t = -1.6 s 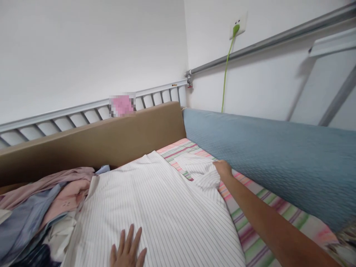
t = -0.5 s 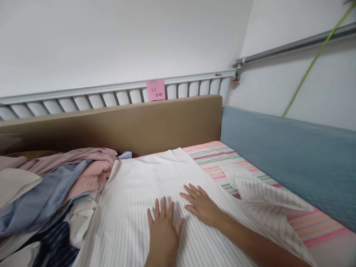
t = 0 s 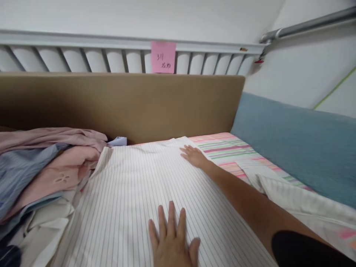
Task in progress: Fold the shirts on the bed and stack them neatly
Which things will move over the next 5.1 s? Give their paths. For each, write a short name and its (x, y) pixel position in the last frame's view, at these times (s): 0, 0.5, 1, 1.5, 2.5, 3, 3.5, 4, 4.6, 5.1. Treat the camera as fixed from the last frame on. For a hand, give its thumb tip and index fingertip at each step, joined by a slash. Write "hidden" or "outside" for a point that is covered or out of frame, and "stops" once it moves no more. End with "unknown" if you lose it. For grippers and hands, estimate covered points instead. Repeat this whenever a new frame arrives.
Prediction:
white pinstriped shirt: (156, 211) (156, 211) (156, 211) (156, 211) (169, 239) (167, 213) (166, 194) (177, 252) outside outside
left hand: (194, 232)/(183, 208) (196, 234)/(184, 208) (200, 238)/(183, 208) (191, 235)/(184, 209) outside outside (349, 223)/(330, 199) (292, 172)/(267, 171) outside outside
right hand: (183, 154)/(181, 148) (150, 178)/(148, 168) (121, 169)/(124, 160) (114, 189)/(116, 174) outside outside/(324, 230) (339, 254)/(310, 225) outside outside unknown

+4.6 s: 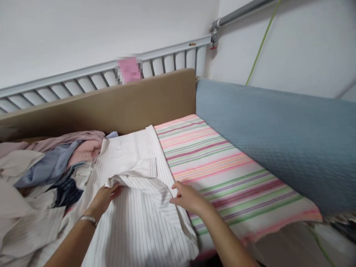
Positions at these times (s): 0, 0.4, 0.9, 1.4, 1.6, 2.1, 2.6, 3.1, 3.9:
white pinstriped shirt: (139, 197) (134, 200) (133, 199) (132, 205) (132, 206) (132, 205) (129, 208) (131, 205) (124, 210)
left hand: (120, 182)/(119, 181) (120, 181)/(118, 178) (109, 199)/(110, 193) (109, 189)/(113, 184) (136, 183)/(137, 178) (76, 183)/(79, 185) (76, 202)/(76, 194) (84, 191)/(86, 191) (29, 181)/(40, 177)
right hand: (172, 202)/(172, 190) (176, 220)/(171, 204) (181, 234)/(166, 221) (170, 244)/(166, 241) (171, 239)/(175, 246) (170, 243)/(179, 247) (168, 245)/(177, 246) (178, 237)/(181, 241) (166, 227)/(165, 228)

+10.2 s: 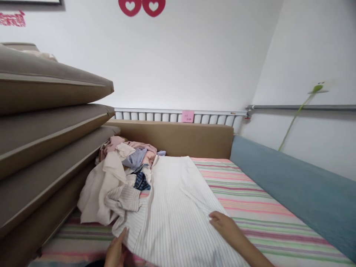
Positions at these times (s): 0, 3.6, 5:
white pinstriped shirt: (175, 211) (189, 208) (195, 209)
right hand: (212, 220)/(209, 219) (152, 214)/(151, 216) (221, 218)/(218, 199)

